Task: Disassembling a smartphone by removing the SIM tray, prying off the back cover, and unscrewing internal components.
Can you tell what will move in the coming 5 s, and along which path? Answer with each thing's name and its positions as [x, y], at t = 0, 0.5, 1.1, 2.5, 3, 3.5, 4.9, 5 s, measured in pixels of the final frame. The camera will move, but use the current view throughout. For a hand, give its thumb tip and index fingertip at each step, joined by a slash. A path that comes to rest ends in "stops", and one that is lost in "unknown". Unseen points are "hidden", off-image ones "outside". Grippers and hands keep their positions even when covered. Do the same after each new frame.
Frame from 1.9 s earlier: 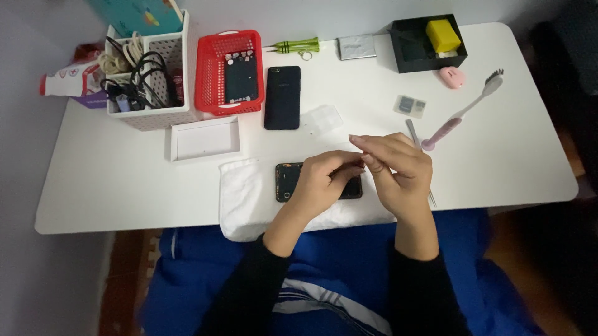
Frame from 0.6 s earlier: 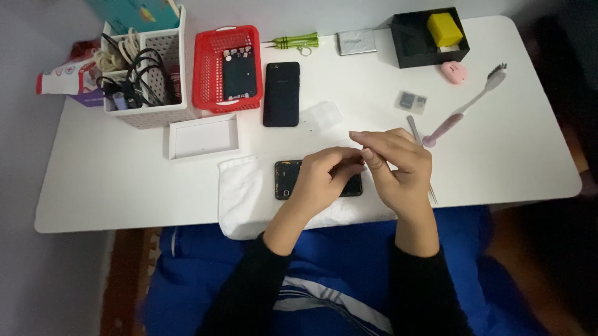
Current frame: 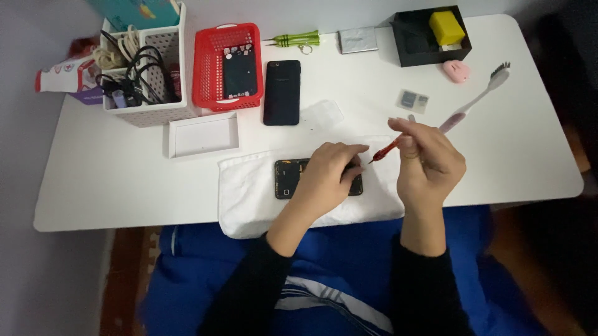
red precision screwdriver: [386, 149] [385, 149] [381, 151] [384, 153] [386, 153] [385, 152] [370, 157] [370, 160]
left hand: [360, 167]/[366, 151] [353, 169]/[363, 158] [346, 167]/[360, 158] [346, 157]/[355, 154] [322, 129]/[323, 110] [312, 136]/[326, 110] [348, 163]/[352, 150] [352, 174]/[354, 160]
right hand: [401, 132]/[394, 120] [403, 128]/[396, 117] [399, 127]/[391, 117] [402, 129]/[393, 118] [403, 128]/[394, 117] [402, 127]/[392, 117] [373, 134]/[366, 131] [371, 136]/[365, 132]

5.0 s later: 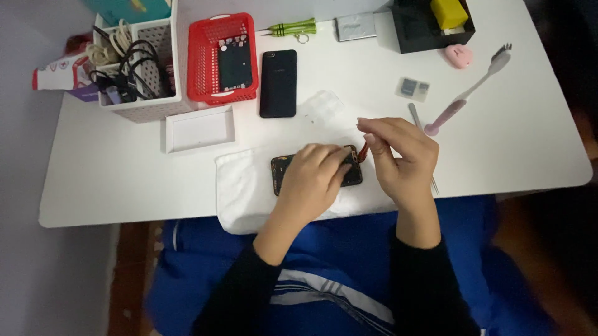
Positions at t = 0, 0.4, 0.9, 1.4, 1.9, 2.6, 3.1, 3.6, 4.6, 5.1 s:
red precision screwdriver: [364, 150] [361, 158] [364, 158] [356, 159] [363, 160] [361, 157] [362, 159] [360, 161] [363, 159] [364, 158]
left hand: [348, 166]/[350, 151] [358, 185]/[347, 151] [359, 186]/[347, 151] [360, 163]/[369, 157] [365, 166]/[371, 156] [368, 165]/[367, 153] [364, 164]/[366, 155] [374, 173]/[356, 155] [364, 162]/[369, 151] [368, 165]/[362, 156]
right hand: [366, 126]/[358, 122] [363, 142]/[355, 138] [374, 144]/[358, 149] [354, 153]/[345, 144] [362, 148]/[355, 141] stops

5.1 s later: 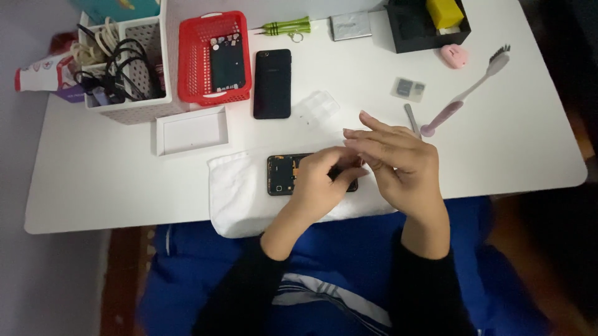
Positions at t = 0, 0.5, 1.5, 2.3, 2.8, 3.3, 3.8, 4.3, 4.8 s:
red precision screwdriver: [361, 161] [359, 164] [382, 150] [379, 150] [371, 153] [367, 156] [365, 155] stops
left hand: [365, 167]/[359, 158] [366, 171]/[357, 159] [347, 171]/[350, 167] [346, 173]/[347, 171] [346, 170]/[350, 171] [346, 160]/[351, 159] stops
right hand: [358, 147]/[347, 146] [357, 150]/[345, 149] [396, 130]/[385, 125] [389, 130]/[379, 124] [380, 131]/[368, 127] [380, 132]/[367, 129] [374, 132]/[361, 129] [376, 132]/[363, 130] [366, 140]/[354, 136]

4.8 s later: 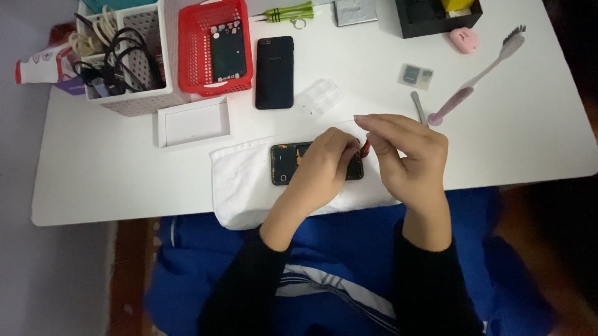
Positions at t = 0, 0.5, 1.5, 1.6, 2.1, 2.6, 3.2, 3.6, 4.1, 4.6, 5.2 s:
left hand: [353, 149]/[358, 148] [354, 146]/[363, 141] [352, 146]/[361, 140] [353, 147]/[365, 140] [357, 153]/[369, 142] [363, 155]/[365, 140] [364, 156]/[376, 141] [368, 159]/[368, 141] [363, 158]/[367, 144] [358, 155]/[367, 139] [366, 158]/[372, 137]
right hand: [370, 126]/[358, 122] [363, 129]/[359, 124] [364, 129]/[371, 128] [365, 129]/[369, 128] [364, 133]/[365, 131] stops

